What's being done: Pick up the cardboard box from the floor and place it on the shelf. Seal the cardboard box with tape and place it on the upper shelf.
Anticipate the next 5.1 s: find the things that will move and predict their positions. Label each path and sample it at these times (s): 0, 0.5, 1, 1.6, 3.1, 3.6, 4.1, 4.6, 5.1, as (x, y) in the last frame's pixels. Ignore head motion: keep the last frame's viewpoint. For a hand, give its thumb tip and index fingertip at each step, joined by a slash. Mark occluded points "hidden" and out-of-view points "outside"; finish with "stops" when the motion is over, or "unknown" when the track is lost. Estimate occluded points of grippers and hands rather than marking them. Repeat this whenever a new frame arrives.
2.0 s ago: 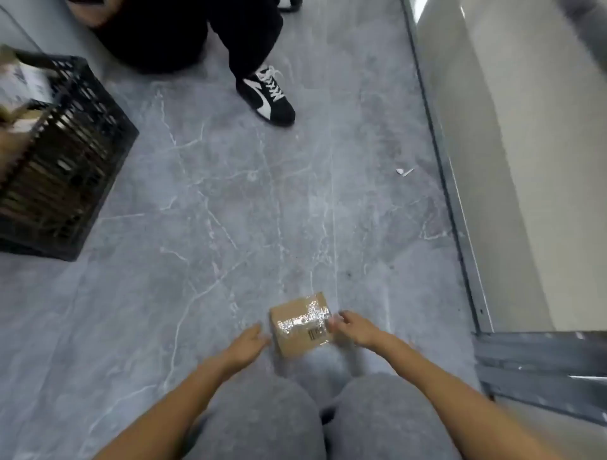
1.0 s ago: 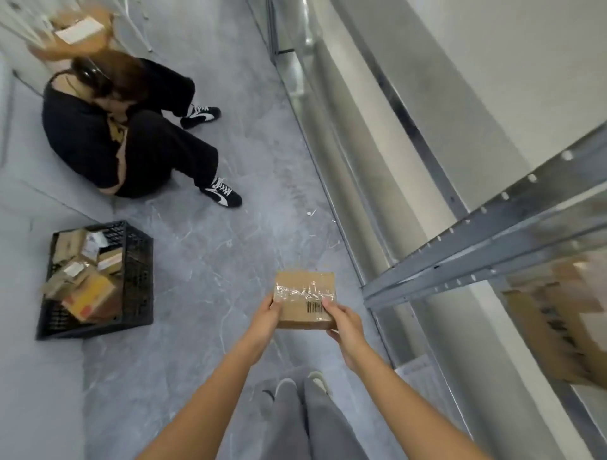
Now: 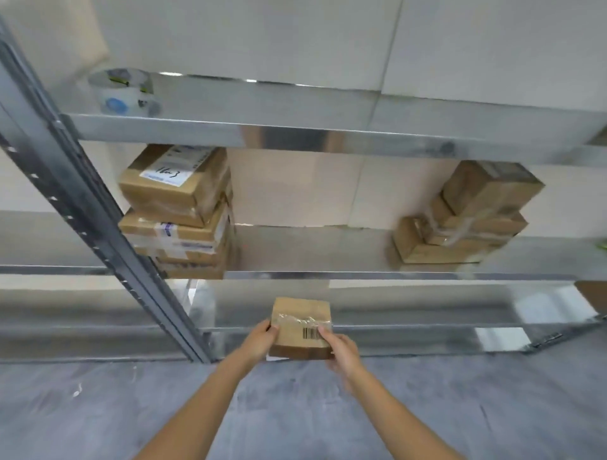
small brown cardboard box: (301, 328) (349, 284) (339, 249) (333, 241) (329, 239) stops
roll of clear tape: (123, 93) (123, 93) (123, 93) hidden (135, 82) (333, 179) (283, 243) (296, 253) (296, 252)
left hand: (277, 320)/(285, 318) (328, 281)/(330, 278) (318, 253)/(317, 249) (310, 248)/(312, 240) (162, 100)/(142, 91) (352, 196)/(337, 197) (290, 242)/(293, 245) (305, 240)/(296, 243) (306, 225)/(291, 242)
right hand: (317, 330)/(319, 340) (369, 283)/(363, 294) (359, 252)/(360, 258) (347, 251)/(346, 251) (337, 253)/(349, 247) (345, 265)/(352, 260) (350, 251)/(358, 247) (346, 232)/(350, 238) (352, 218)/(352, 237)

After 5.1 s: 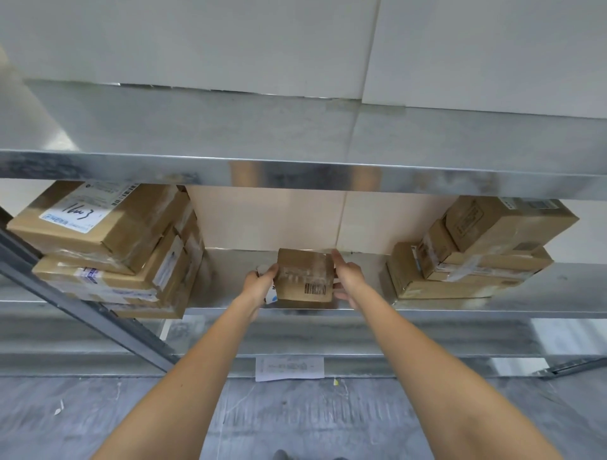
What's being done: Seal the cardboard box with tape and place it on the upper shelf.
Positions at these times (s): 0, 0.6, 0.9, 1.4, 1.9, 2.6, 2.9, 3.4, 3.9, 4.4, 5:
roll of clear tape: (267, 287) (269, 297) (269, 291) (261, 279) (295, 282) (316, 293) (325, 290) (310, 311) (314, 304) (317, 305) (310, 311)
left hand: (278, 258)/(264, 273) (288, 265)/(263, 275) (278, 266)/(267, 271) (267, 268)/(269, 272) (290, 253)/(305, 265) (319, 280)/(320, 304) (337, 287)/(333, 316) (317, 288)/(320, 318) (315, 289)/(323, 315) (318, 291)/(327, 314) (317, 294)/(308, 267)
right hand: (335, 248)/(338, 267) (327, 269)/(331, 274) (330, 270)/(331, 277) (325, 267)/(330, 277) (301, 275)/(299, 258) (328, 267)/(326, 270) (338, 261)/(336, 263) (324, 250)/(324, 252) (323, 242)/(318, 244) (326, 246)/(320, 251) (325, 261)/(325, 258)

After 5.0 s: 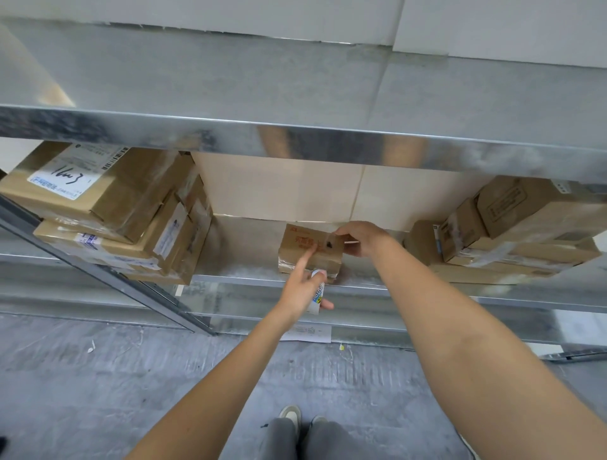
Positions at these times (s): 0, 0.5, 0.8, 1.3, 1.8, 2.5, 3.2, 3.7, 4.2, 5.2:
small brown cardboard box: (311, 252) (314, 253) (312, 253) (309, 254) (314, 256) (301, 258) (295, 259) (296, 262) (293, 260) (291, 253)
roll of clear tape: (316, 289) (302, 292) (296, 290) (298, 290) (294, 267) (308, 256) (293, 259) (279, 261) (264, 268) (264, 263)
left hand: (324, 272)/(317, 243) (317, 283)/(319, 248) (315, 273)/(319, 246) (315, 274)/(315, 246) (298, 269)/(286, 258) (292, 263)/(291, 253) (271, 267)/(276, 251) (252, 270)/(262, 253) (240, 278)/(246, 268) (267, 269)/(268, 266)
right hand: (337, 237)/(336, 234) (340, 237)/(343, 232) (319, 270)/(333, 244) (322, 277)/(322, 256) (321, 264)/(334, 250) (297, 278)/(322, 252) (290, 282)/(326, 248) (291, 281)/(318, 248) (282, 286)/(316, 249) (297, 271)/(306, 245)

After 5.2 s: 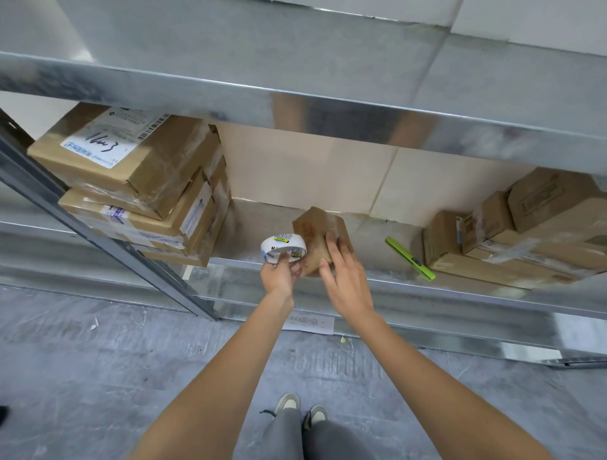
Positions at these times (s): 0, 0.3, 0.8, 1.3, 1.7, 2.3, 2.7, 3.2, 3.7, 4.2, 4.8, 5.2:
small brown cardboard box: (320, 240) (326, 237) (338, 237) (337, 233) (338, 242) (337, 244) (334, 244) (333, 245) (338, 243) (336, 243) (336, 238) (336, 236)
roll of clear tape: (284, 249) (310, 231) (324, 229) (309, 249) (350, 234) (345, 243) (308, 251) (307, 253) (306, 259) (304, 265) (309, 263) (311, 252)
left hand: (287, 257)/(287, 253) (302, 234)/(299, 234) (305, 231)/(306, 225) (303, 251)/(301, 250) (343, 243)/(342, 232) (326, 240)/(333, 228) (288, 252)/(304, 233) (289, 247)/(306, 226) (324, 250)/(318, 233) (312, 263)/(305, 254) (330, 252)/(331, 252) (335, 245)/(324, 256)
right hand: (321, 259)/(328, 234) (328, 249)/(346, 226) (329, 253)/(359, 227) (339, 254)/(347, 236) (361, 252)/(361, 236) (351, 256)/(353, 241) (349, 256)/(356, 234) (347, 256)/(356, 233) (312, 266)/(330, 235) (313, 264)/(330, 235) (320, 261)/(358, 236) (328, 254)/(344, 244)

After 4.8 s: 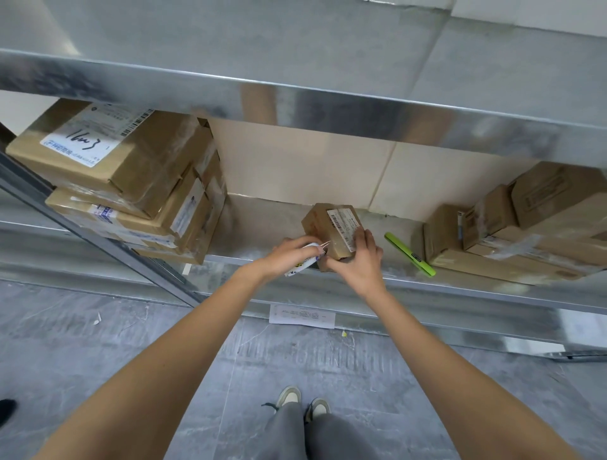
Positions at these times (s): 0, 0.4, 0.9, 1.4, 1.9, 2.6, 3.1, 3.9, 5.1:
small brown cardboard box: (333, 234) (333, 232) (346, 232) (360, 234) (365, 236) (365, 236) (365, 236) (365, 236) (359, 228)
roll of clear tape: (304, 261) (307, 249) (321, 237) (342, 233) (347, 231) (346, 230) (346, 231) (346, 230) (339, 239)
left hand: (326, 249)/(328, 249) (331, 242)/(320, 253) (354, 232)/(345, 235) (368, 235)/(359, 238) (369, 233)/(361, 235) (371, 233)/(360, 232) (371, 234)/(360, 235) (370, 232)/(360, 235) (365, 228)/(361, 234)
right hand: (317, 259)/(356, 232) (325, 251)/(342, 240) (345, 237)/(355, 236) (358, 256)/(353, 253) (412, 261)/(414, 255) (417, 260)/(409, 265) (407, 252)/(403, 267) (410, 256)/(405, 268) (353, 250)/(371, 237)

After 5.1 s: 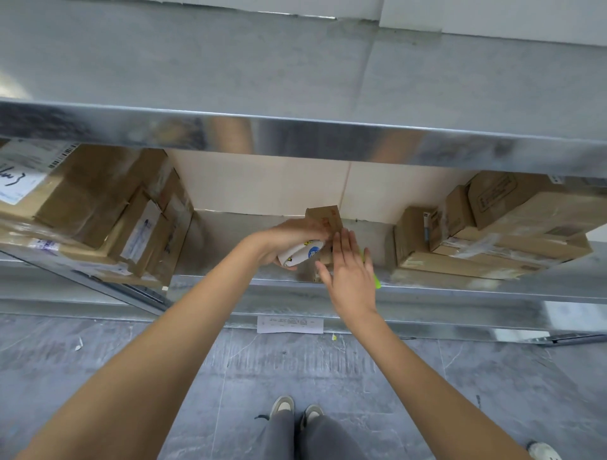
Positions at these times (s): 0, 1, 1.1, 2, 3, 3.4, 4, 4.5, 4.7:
small brown cardboard box: (325, 237) (315, 249) (315, 249) (318, 242) (309, 249) (313, 251) (310, 264) stops
roll of clear tape: (300, 252) (291, 253) (293, 258) (245, 248) (214, 261) stops
left hand: (327, 239)/(324, 245) (305, 253)/(297, 237) (301, 254)/(301, 245) (256, 247)/(250, 244) (301, 253)/(299, 233) (301, 250)/(300, 232) (299, 270)/(294, 243) stops
right hand: (320, 261)/(339, 245) (307, 248)/(303, 248) (307, 250)/(302, 250) (306, 253)/(329, 239) (307, 273)/(322, 219) (317, 270)/(325, 233) (316, 239)/(324, 222) (310, 302)/(315, 276) (312, 293)/(320, 258)

